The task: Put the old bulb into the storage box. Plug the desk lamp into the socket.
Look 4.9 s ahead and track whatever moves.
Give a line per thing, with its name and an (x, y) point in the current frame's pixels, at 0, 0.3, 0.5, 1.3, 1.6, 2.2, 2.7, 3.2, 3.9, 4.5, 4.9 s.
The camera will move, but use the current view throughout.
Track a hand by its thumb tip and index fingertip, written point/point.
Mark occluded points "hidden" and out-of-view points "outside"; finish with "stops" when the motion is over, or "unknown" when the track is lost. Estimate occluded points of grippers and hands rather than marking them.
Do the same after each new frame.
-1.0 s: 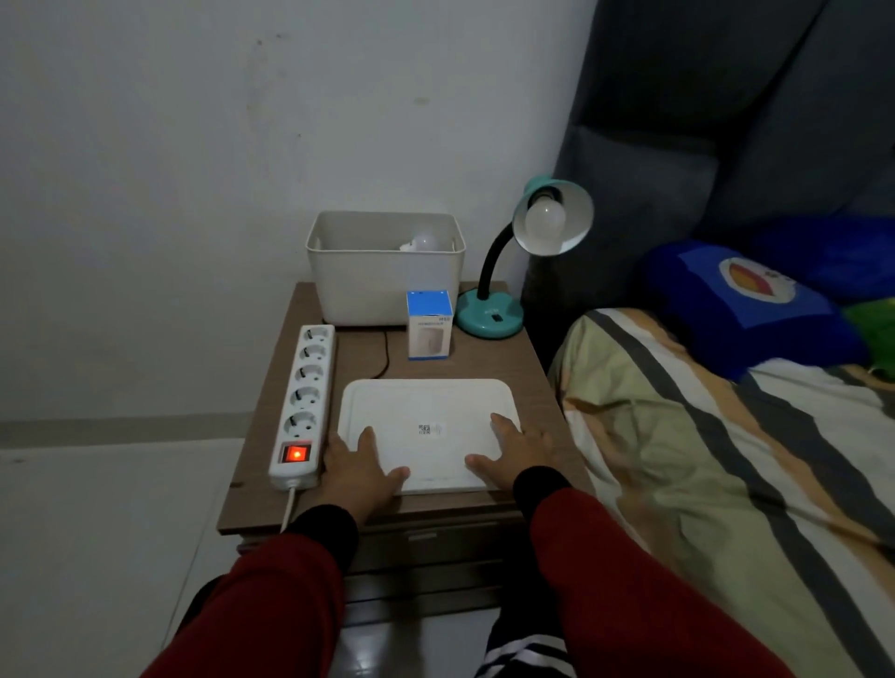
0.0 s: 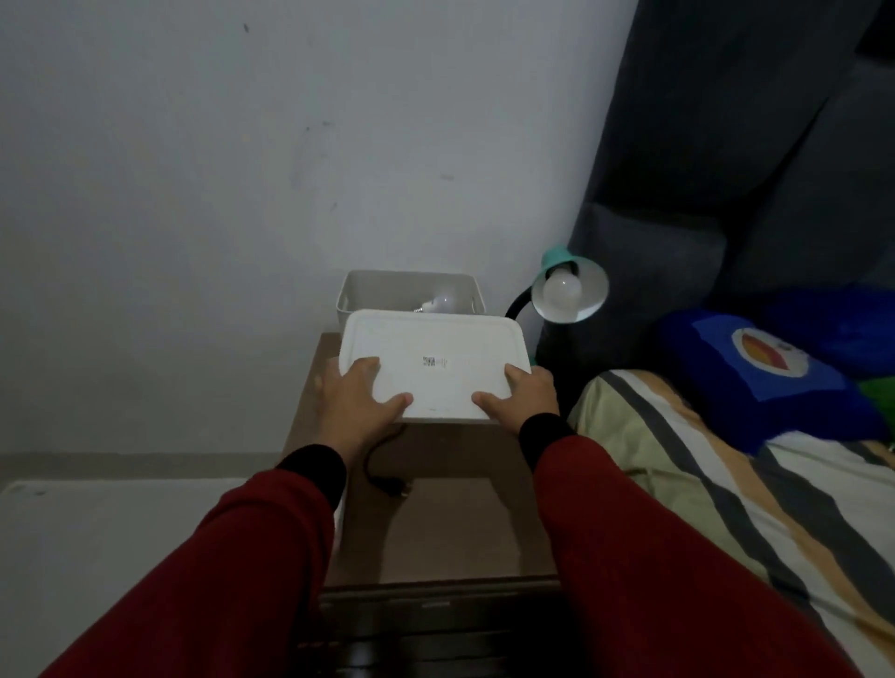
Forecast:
white plastic box lid: (435, 365) (415, 298) (412, 290) stops
black lamp plug with cord: (393, 486) (393, 486) (393, 486) (393, 486) (393, 486) (393, 486) (388, 486) (366, 450) (332, 442) (322, 449) (325, 451)
left hand: (408, 394)/(375, 361) (390, 318)/(365, 295) (389, 305)/(368, 287) (383, 300)/(361, 291) (370, 301)/(354, 303) (326, 329)/(312, 331) (315, 461)/(305, 452) (314, 475)/(306, 452) stops
right hand: (475, 396)/(510, 372) (451, 319)/(483, 303) (444, 301)/(472, 291) (440, 302)/(464, 293) (455, 305)/(470, 308) (424, 346)/(444, 346) (380, 480)/(387, 454) (361, 450)/(366, 427) (329, 430)/(326, 413) (321, 441)/(318, 430) (325, 440)/(325, 433)

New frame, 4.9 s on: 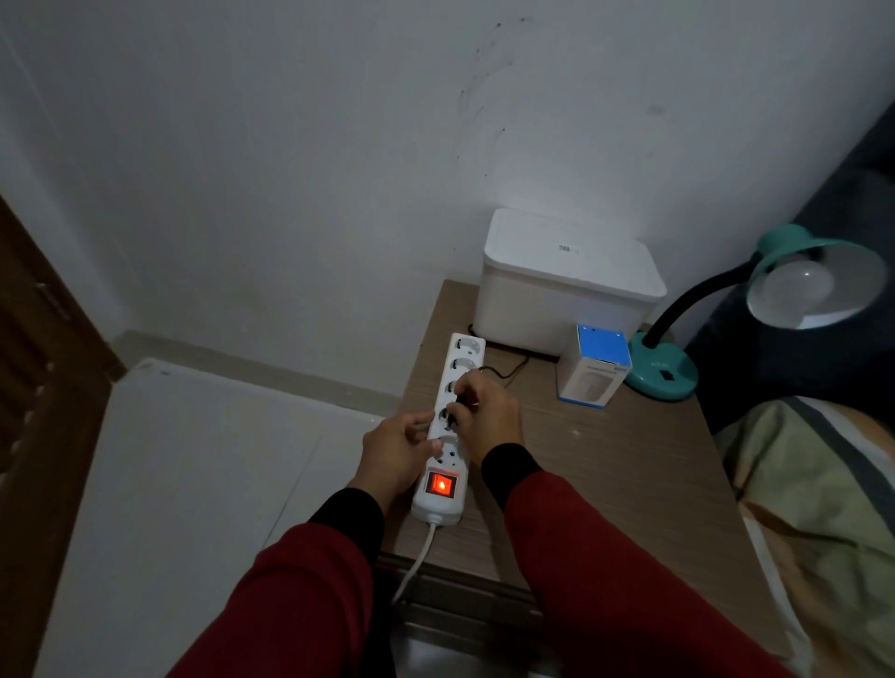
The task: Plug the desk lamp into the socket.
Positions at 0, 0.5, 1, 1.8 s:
left hand: (443, 441)/(434, 410) (443, 441)/(434, 411) (442, 441)/(436, 418) (562, 373)/(548, 367)
right hand: (456, 404)/(457, 396) (450, 416)/(455, 409) (460, 419)/(455, 376) (652, 411)/(668, 394)

